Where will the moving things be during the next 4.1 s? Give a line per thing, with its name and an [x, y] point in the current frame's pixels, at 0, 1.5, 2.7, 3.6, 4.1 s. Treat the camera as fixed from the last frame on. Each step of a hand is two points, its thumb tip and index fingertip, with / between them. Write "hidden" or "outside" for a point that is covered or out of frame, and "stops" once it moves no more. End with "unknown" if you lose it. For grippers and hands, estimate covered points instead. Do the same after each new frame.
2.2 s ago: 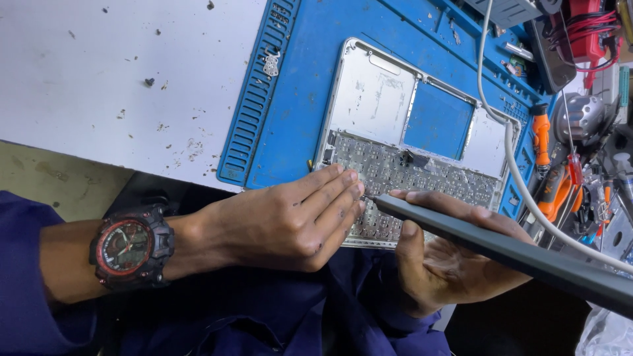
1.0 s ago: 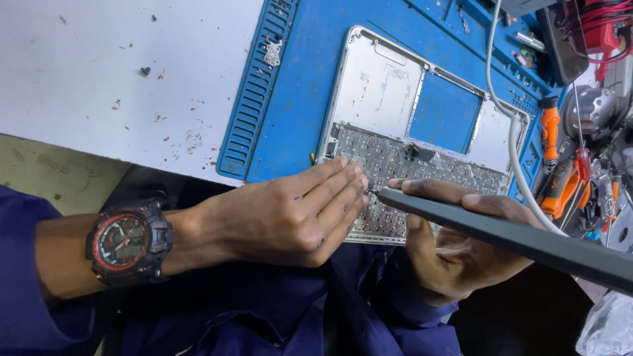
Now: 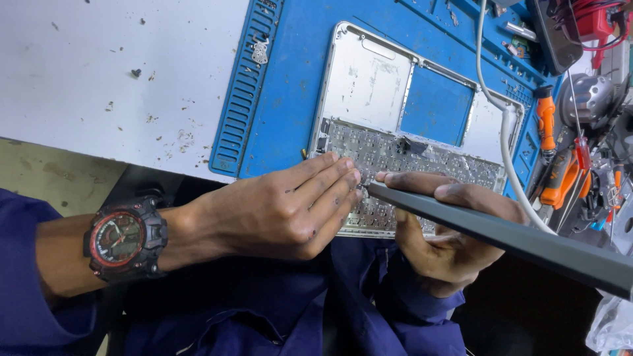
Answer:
grey pen-style electric screwdriver: [504, 235] [519, 248] [380, 220] [534, 243] [542, 246]
left hand: [341, 205]/[355, 188] [253, 134]/[280, 135] [239, 126]/[283, 91] [447, 248]/[459, 232] [487, 243]/[479, 231]
right hand: [399, 199]/[453, 197] [492, 241]/[525, 240] [333, 206]/[337, 167] [513, 243]/[517, 223] [526, 247]/[539, 211]

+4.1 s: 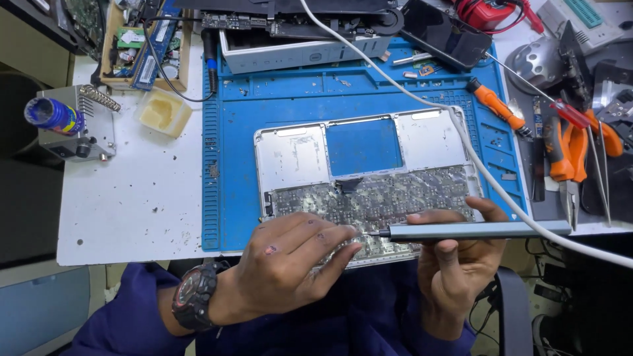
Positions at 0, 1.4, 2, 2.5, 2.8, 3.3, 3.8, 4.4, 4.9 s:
grey pen-style electric screwdriver: [477, 231] [483, 206] [478, 227] [475, 236] [474, 236] [475, 238] [474, 238] [474, 241] [482, 231]
left hand: [360, 245]/[351, 237] [350, 240]/[351, 228] [347, 230]/[348, 218] [348, 234]/[350, 222] [350, 234]/[351, 222] [350, 234]/[352, 224] [348, 236]/[350, 223] [347, 238]/[348, 225] [342, 233]/[341, 193]
right hand: [451, 237]/[469, 199] [468, 221]/[494, 170] [432, 232]/[467, 202] [427, 239]/[460, 220] [426, 240]/[458, 223] [426, 241]/[459, 224] [426, 242]/[458, 230] [427, 242]/[460, 230] [438, 231]/[483, 190]

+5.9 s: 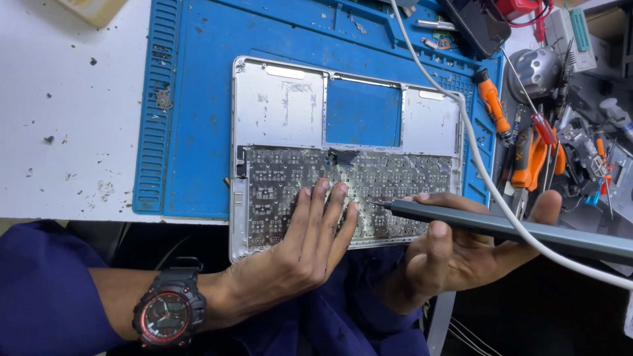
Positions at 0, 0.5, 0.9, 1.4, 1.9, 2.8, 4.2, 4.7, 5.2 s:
grey pen-style electric screwdriver: [514, 230] [501, 237] [498, 232] [484, 228] [478, 226] [458, 224] [458, 217] [518, 298] [403, 264]
left hand: [337, 231]/[358, 202] [338, 239]/[365, 208] [344, 243]/[365, 211] [344, 243]/[365, 202] [344, 241]/[364, 202] [345, 247]/[366, 203] [342, 240]/[365, 203] [336, 233]/[360, 202] [314, 238]/[347, 197]
right hand: [444, 219]/[555, 211] [425, 220]/[532, 217] [423, 218]/[529, 208] [412, 214]/[514, 207] [409, 212]/[506, 208] [384, 211]/[421, 205] [384, 211]/[411, 198] [497, 284]/[536, 276] [357, 265]/[379, 252]

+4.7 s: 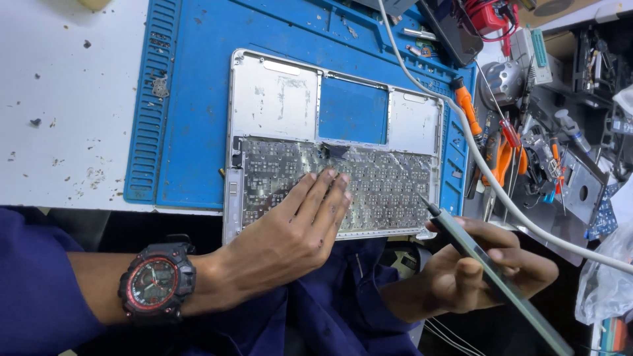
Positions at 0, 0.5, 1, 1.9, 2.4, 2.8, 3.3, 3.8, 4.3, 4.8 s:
grey pen-style electric screwdriver: [492, 274] [391, 249] [363, 248] [507, 274] [465, 204] [469, 218] [467, 207] [466, 207] [457, 187] [454, 202]
left hand: [327, 223]/[350, 193] [307, 227]/[339, 188] [309, 230]/[341, 185] [347, 187]/[342, 159] [345, 189]/[356, 148] [340, 187]/[366, 142] [336, 193]/[374, 139] [341, 197]/[377, 114] [343, 195]/[372, 115] [341, 188]/[373, 122]
right hand: [474, 262]/[505, 255] [349, 249]/[369, 238] [340, 238]/[344, 232] [469, 266]/[456, 237] [419, 209]/[430, 194] [436, 213]/[440, 204] [418, 218]/[443, 183] [432, 220]/[444, 188] [416, 195]/[443, 161] [402, 205]/[432, 180]

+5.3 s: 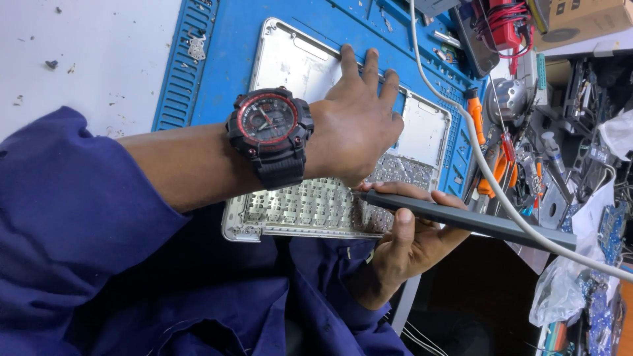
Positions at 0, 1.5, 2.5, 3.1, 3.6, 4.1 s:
grey pen-style electric screwdriver: [467, 220] [462, 234] [455, 224] [511, 250] [539, 267] [556, 258]
left hand: [364, 173]/[387, 124] [357, 195]/[392, 117] [353, 190]/[387, 118] [361, 188]/[398, 114] [365, 201]/[408, 119] [366, 200]/[413, 120]
right hand: [407, 208]/[437, 196] [395, 212]/[449, 202] [382, 209]/[420, 207] [434, 234]/[471, 224] [524, 244]/[556, 250] [538, 220]/[553, 229]

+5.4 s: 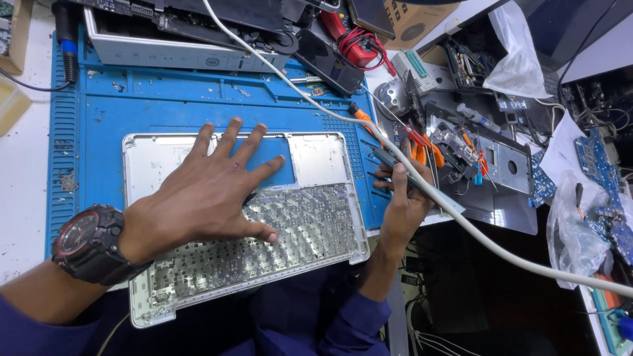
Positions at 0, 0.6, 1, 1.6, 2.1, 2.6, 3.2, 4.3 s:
grey pen-style electric screwdriver: [415, 180] [414, 182] [422, 185] [439, 204] [414, 272] [394, 272] [395, 262] [379, 218]
left hand: [280, 242]/[284, 155] [278, 242]/[285, 155] [276, 241]/[292, 152] [276, 245]/[293, 159] [305, 249]/[312, 221] [300, 245]/[297, 240] [299, 244]/[298, 241] [270, 249]/[274, 238]
right hand: [401, 164]/[401, 162] [398, 164]/[399, 159] [407, 167]/[401, 160] [422, 185]/[419, 180] [398, 268]/[388, 252] [376, 268]/[366, 253] [376, 261]/[377, 241] [351, 228]/[372, 201]

